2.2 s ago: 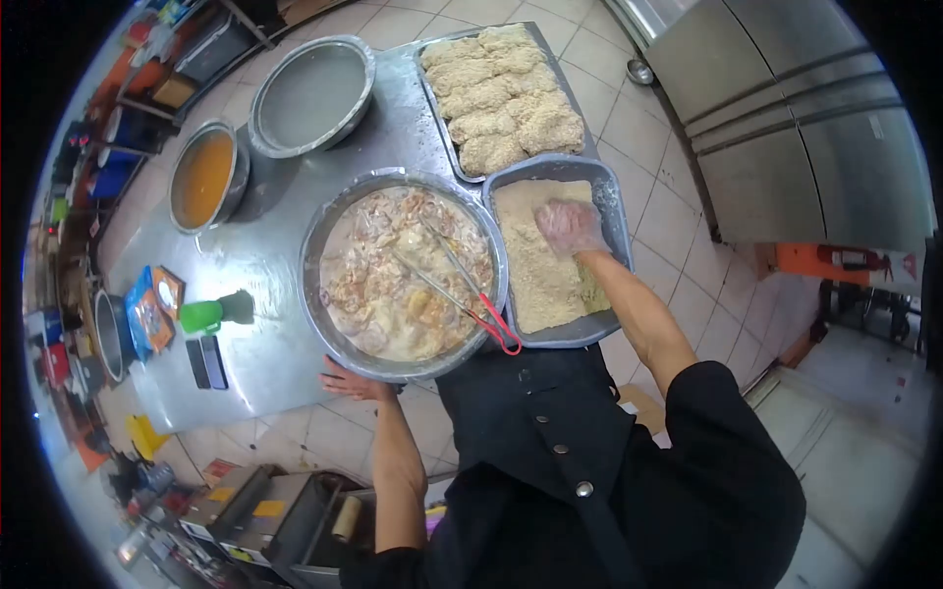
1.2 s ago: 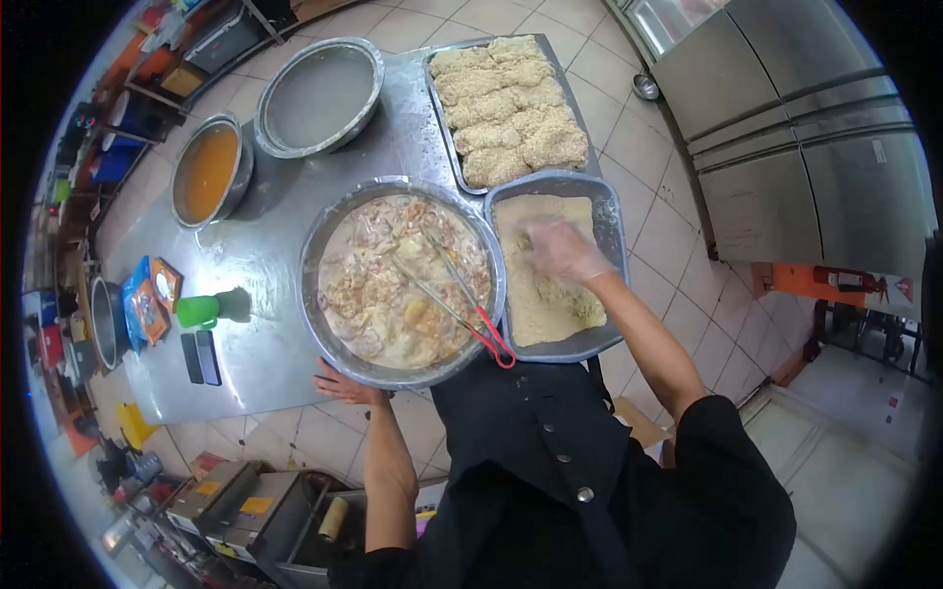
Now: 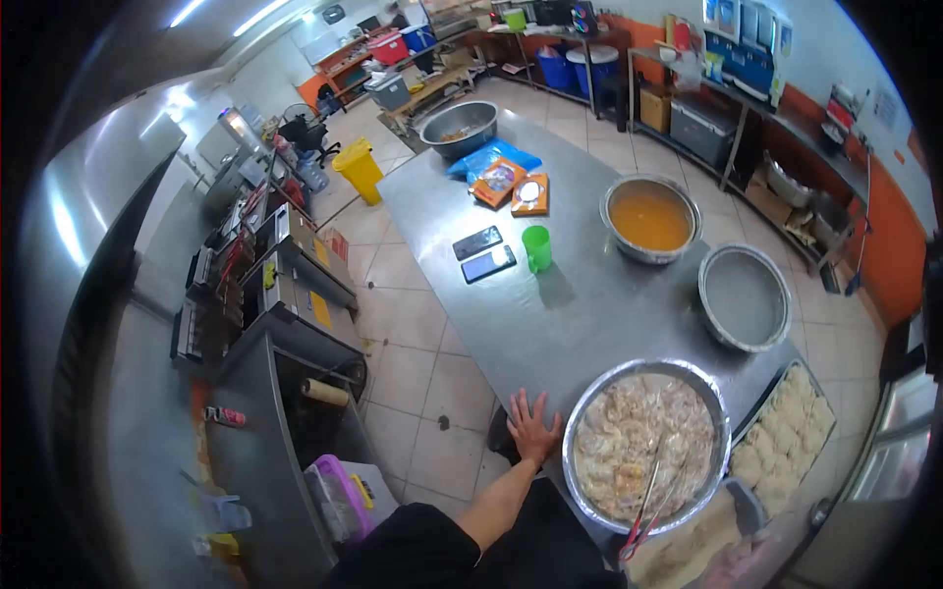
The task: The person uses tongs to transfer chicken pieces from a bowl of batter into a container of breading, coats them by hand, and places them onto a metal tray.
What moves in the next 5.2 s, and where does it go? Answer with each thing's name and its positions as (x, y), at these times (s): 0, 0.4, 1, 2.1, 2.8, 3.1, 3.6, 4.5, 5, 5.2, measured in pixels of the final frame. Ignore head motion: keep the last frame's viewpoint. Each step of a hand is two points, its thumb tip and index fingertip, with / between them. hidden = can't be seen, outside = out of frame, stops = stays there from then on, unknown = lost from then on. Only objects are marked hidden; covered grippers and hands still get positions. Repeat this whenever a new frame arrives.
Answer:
large chicken piece: (683, 549) (683, 549) (683, 549) (683, 549) (683, 549) (683, 549) (691, 549) (692, 536) (699, 546) (702, 546)
left hand: (558, 414)/(541, 390) (546, 417)/(532, 396) (416, 570)/(415, 567) (400, 534)/(403, 532) (539, 406)/(525, 408) (534, 405)/(507, 405) (533, 405)/(505, 405) (531, 405)/(506, 407) (522, 408)/(503, 403) (526, 412)/(515, 405)
right hand: (766, 537)/(759, 529) (652, 454)/(640, 471) (446, 508)/(452, 512) (508, 446)/(512, 445) (701, 557)/(709, 555) (691, 566)/(692, 564) (705, 532)/(728, 533) (703, 542)/(716, 541) (709, 551)/(708, 547) (683, 530)/(689, 529)

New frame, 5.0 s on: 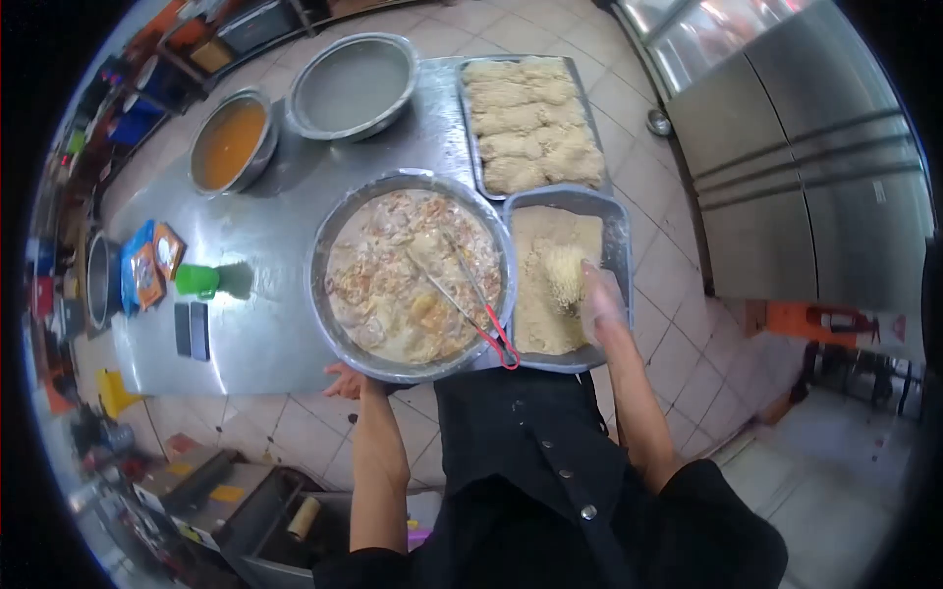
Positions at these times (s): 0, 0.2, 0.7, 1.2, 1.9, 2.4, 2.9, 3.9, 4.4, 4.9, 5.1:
metal tongs with red handles: (466, 302) (466, 302) (466, 302) (466, 302) (466, 302) (466, 302) (466, 302) (460, 291) (453, 240) (460, 217) (455, 215)
large chicken piece: (564, 274) (567, 270) (574, 259) (582, 248) (570, 266) (509, 160) stops
right hand: (578, 266)/(576, 261) (539, 275)/(545, 266) (551, 261)/(550, 260) (574, 258)/(576, 245) (575, 252)/(566, 249) (526, 173)/(526, 157) (523, 151)/(534, 143) (473, 305)/(481, 281) (455, 239)/(455, 229) (484, 218)/(481, 200) (489, 218)/(487, 198)

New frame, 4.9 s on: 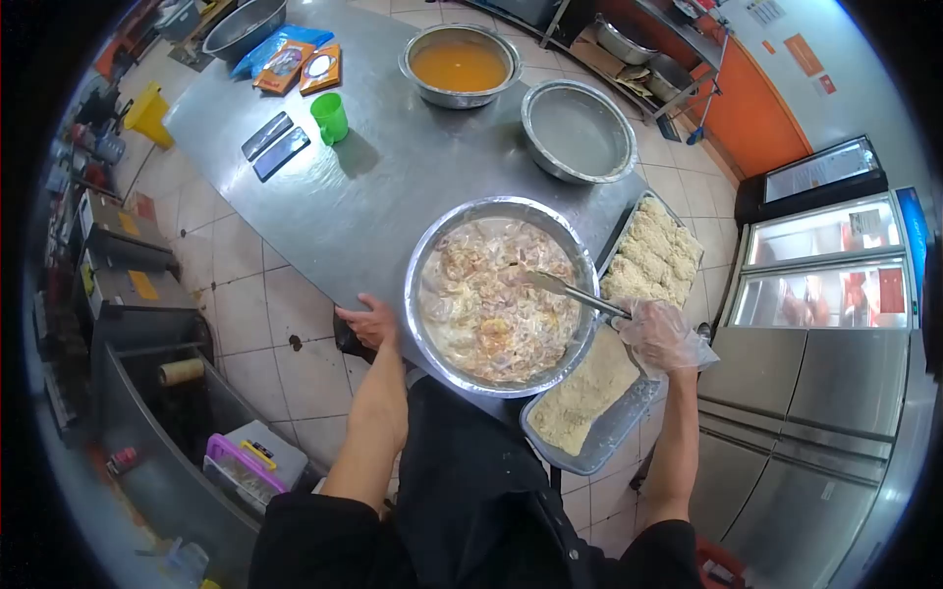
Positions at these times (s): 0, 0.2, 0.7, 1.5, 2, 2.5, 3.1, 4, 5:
metal tongs with red handles: (589, 299) (593, 296) (608, 333) (585, 287) (565, 264) (578, 309) (671, 421) (524, 327) (524, 327)
pinkish chicken piece: hidden (518, 277) (540, 268) (530, 265) (512, 231) (527, 280) (669, 371) (609, 363) (625, 393)
right hand: (621, 318)/(622, 305) (631, 323)/(634, 309) (644, 344)/(640, 323) (617, 294)/(612, 283) (596, 285)/(596, 287) (622, 338)/(615, 315) (681, 460)/(690, 441) (575, 406)/(567, 412) (632, 377)/(630, 375)

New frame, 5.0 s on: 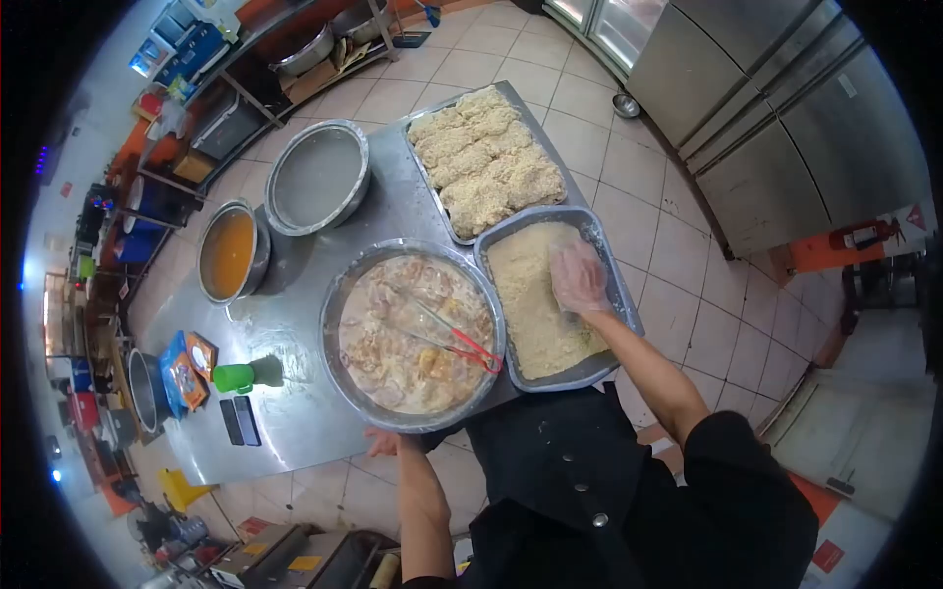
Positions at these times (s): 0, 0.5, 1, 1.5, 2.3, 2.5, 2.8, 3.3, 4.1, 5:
pinkish chicken piece: (570, 268) (562, 270) (553, 272) (543, 275) (524, 280) (524, 280) (536, 279) (528, 254) (545, 246) (447, 170)
right hand: (558, 251)/(559, 248) (550, 282)/(554, 273) (535, 269)/(539, 256) (554, 311)/(562, 294) (568, 309)/(574, 310) (554, 271)/(548, 277) (528, 267)/(540, 245) (540, 256)/(538, 256) (549, 237)/(541, 228) (450, 180)/(460, 162)

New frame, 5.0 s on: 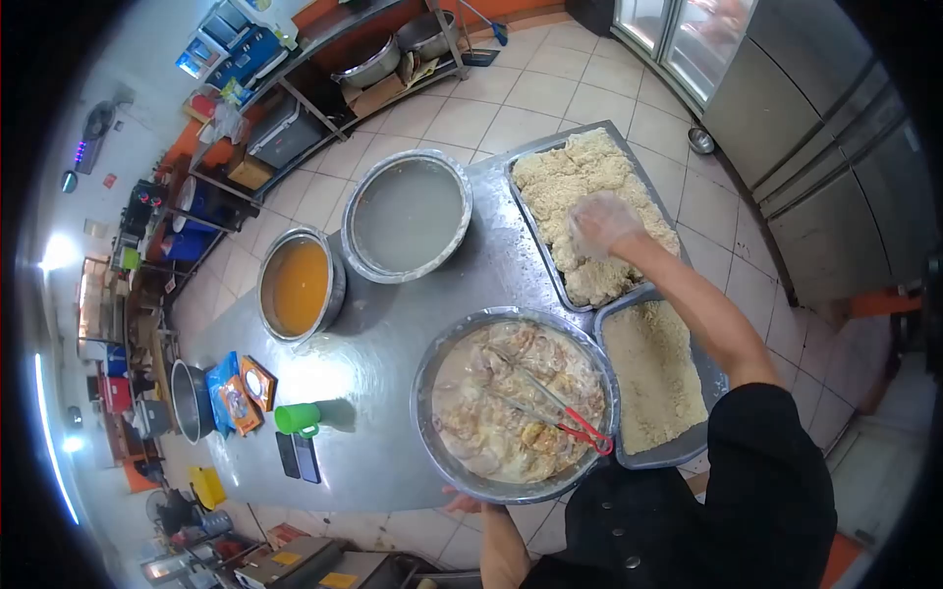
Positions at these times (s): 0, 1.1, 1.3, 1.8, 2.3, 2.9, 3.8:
metal tongs with red handles: (551, 408) (544, 402) (548, 392) (545, 358) (591, 366) (584, 367) (589, 390)
small chicken piece: hidden hidden hidden hidden (530, 382) (519, 375) (534, 408)
right hand: (573, 244)/(581, 222) (578, 448)/(588, 425) (583, 434)/(602, 416) (550, 382)/(563, 368) (599, 404)/(599, 381) (611, 394)/(610, 390) (633, 421)/(616, 402)

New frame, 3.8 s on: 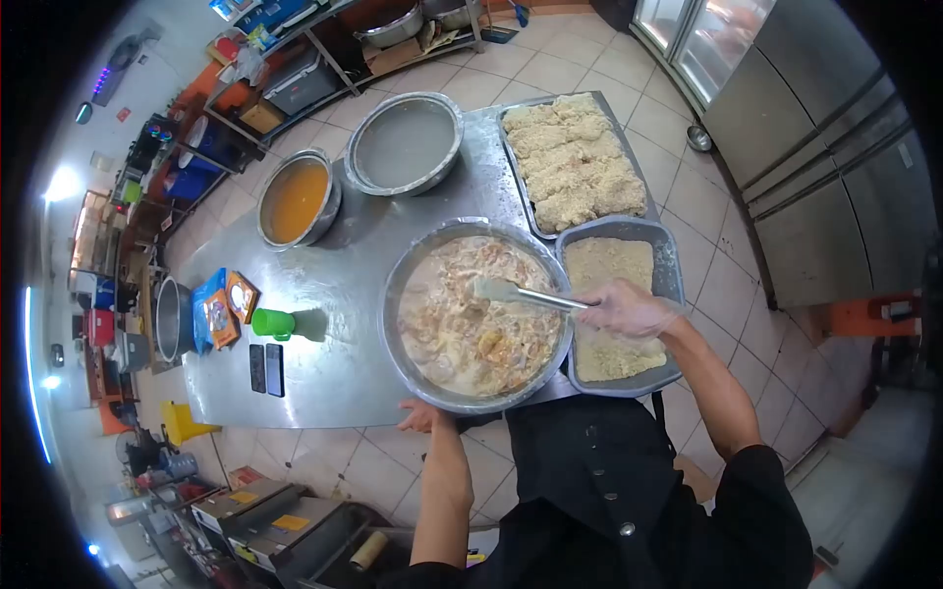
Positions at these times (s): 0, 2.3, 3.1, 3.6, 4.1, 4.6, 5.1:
metal tongs with red handles: (545, 299) (499, 339) stops
small chicken piece: (488, 290) hidden hidden hidden (617, 292) (629, 276) (616, 280)
right hand: (581, 313)/(567, 299) (633, 299)/(623, 300) (614, 286)/(622, 280) (616, 315)/(629, 296) (620, 311)/(630, 292) (642, 280)/(635, 274) (615, 285)/(632, 266)

